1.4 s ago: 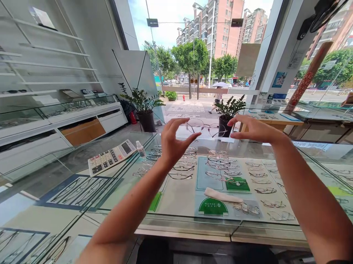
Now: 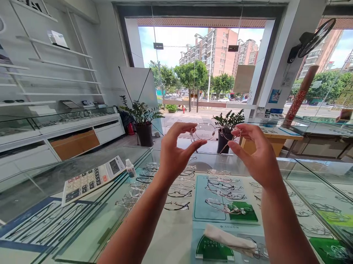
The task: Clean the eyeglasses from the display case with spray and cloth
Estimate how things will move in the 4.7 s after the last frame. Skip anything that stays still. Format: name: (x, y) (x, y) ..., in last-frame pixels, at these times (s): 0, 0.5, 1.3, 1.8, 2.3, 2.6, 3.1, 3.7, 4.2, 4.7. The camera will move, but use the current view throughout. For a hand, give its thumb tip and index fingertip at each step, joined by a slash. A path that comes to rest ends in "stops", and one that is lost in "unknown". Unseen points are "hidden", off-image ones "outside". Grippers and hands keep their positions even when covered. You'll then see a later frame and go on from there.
thin rose-gold round eyeglasses: (216, 132) (214, 134) (217, 139) (217, 137) (217, 138) (216, 136) stops
left hand: (208, 141)/(198, 127) (205, 143)/(198, 129) (213, 145)/(206, 134) (213, 146)/(206, 133) (212, 146)/(206, 133) (209, 144)/(202, 132) (201, 143)/(196, 131) stops
right hand: (229, 142)/(236, 128) (227, 145)/(233, 130) (231, 145)/(235, 132) (231, 145)/(233, 132) (231, 146)/(234, 133) (230, 144)/(234, 132) (226, 145)/(230, 131) stops

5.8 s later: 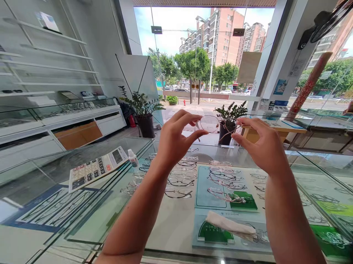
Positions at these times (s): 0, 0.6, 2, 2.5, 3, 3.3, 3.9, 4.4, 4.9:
thin rose-gold round eyeglasses: (219, 124) (219, 124) (219, 123) (219, 123) (219, 120) (219, 118) (218, 115) stops
left hand: (210, 131)/(203, 120) (209, 131)/(203, 120) (210, 130)/(204, 118) (211, 131)/(205, 119) (207, 128)/(203, 115) (209, 128)/(199, 110) (209, 126)/(196, 109) (209, 126)/(194, 109) (209, 126)/(193, 109)
right hand: (233, 134)/(235, 121) (234, 134)/(237, 121) (233, 132)/(237, 120) (234, 132)/(236, 120) (234, 131)/(238, 119) (234, 128)/(239, 114) (234, 127)/(242, 110) (232, 128)/(240, 112) (231, 129)/(237, 114)

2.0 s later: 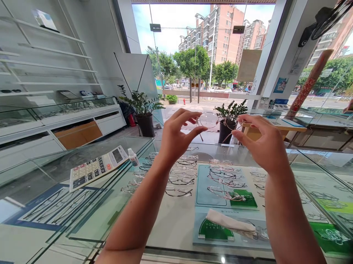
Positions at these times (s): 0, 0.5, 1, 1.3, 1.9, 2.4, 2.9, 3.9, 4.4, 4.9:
thin rose-gold round eyeglasses: (218, 121) (219, 122) (219, 118) (219, 116) (217, 114) (217, 114) stops
left hand: (210, 129)/(203, 116) (211, 129)/(204, 117) (207, 126)/(203, 114) (209, 127)/(199, 109) (209, 125)/(195, 108) (208, 124)/(193, 107) (209, 124)/(192, 107) (208, 126)/(195, 107) stops
right hand: (233, 131)/(237, 118) (234, 130)/(236, 118) (234, 129)/(238, 117) (234, 127)/(239, 112) (234, 125)/(241, 108) (232, 126)/(240, 110) (230, 127)/(237, 112) (247, 118)/(241, 113) (244, 119)/(243, 117) (246, 121)/(241, 119)

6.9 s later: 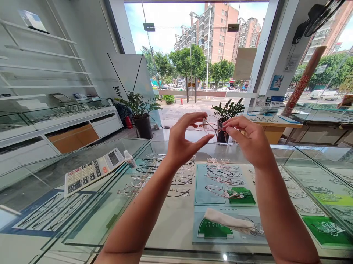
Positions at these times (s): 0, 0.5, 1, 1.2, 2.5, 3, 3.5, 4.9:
thin rose-gold round eyeglasses: (216, 128) (217, 134) (216, 122) (210, 123) (198, 149) (202, 147) hidden hidden
black round eyeglasses: hidden hidden hidden hidden hidden hidden (195, 140) (213, 159)
left hand: (214, 137)/(208, 115) (212, 141)/(206, 113) (202, 125)/(202, 126) (215, 130)/(214, 134) (190, 150)/(188, 147) unknown
right hand: (228, 128)/(224, 131) (221, 132)/(218, 134) (221, 126)/(218, 127) (214, 130)/(209, 129) (224, 131)/(248, 153) (223, 133)/(249, 156) (219, 138)/(243, 157) (214, 161)/(216, 166)

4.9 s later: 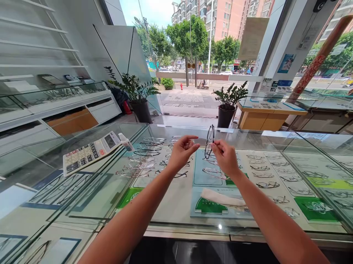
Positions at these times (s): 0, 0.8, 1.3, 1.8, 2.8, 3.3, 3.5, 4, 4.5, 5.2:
black round eyeglasses: (210, 142) (208, 144) (208, 144) (207, 144) (206, 145) (206, 145) (206, 145) (203, 142) (202, 141) (202, 134)
left hand: (201, 144)/(198, 138) (200, 150)/(200, 134) (200, 150)/(202, 137) (199, 152)/(201, 139) (194, 153)/(199, 151) (197, 149)/(201, 148) (205, 147)/(202, 148) (201, 144)/(200, 147) (202, 145)/(200, 148) (195, 139)/(194, 141)
right hand: (211, 144)/(213, 150) (210, 146)/(211, 151) (210, 146)/(211, 151) (209, 146)/(211, 151) (208, 147)/(210, 152) (208, 147)/(209, 152) (207, 147)/(208, 152) (212, 144)/(213, 148) (220, 140)/(222, 134) (216, 145)/(215, 142)

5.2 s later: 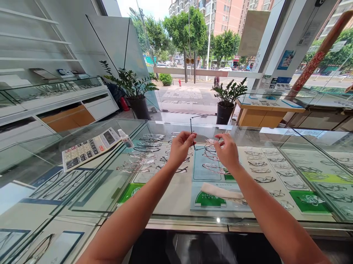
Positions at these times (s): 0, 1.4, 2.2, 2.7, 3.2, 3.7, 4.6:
black round eyeglasses: (202, 131) (212, 136) (213, 134) (214, 132) (212, 134) (205, 139) (207, 135)
small white spray bottle: (125, 139) (125, 139) (122, 138) (183, 130) (190, 139) (186, 140) (193, 143)
left hand: (195, 135)/(194, 137) (168, 123)/(173, 123) (140, 129)/(127, 129) (188, 131)/(181, 120) (190, 134)/(196, 131) (183, 127)/(190, 140) (197, 137)/(196, 147)
right hand: (215, 141)/(214, 138) (207, 144)/(205, 138) (208, 144)/(206, 138) (212, 139)/(210, 134) (211, 140)/(206, 137) (206, 145)/(200, 143) (209, 141)/(203, 138)

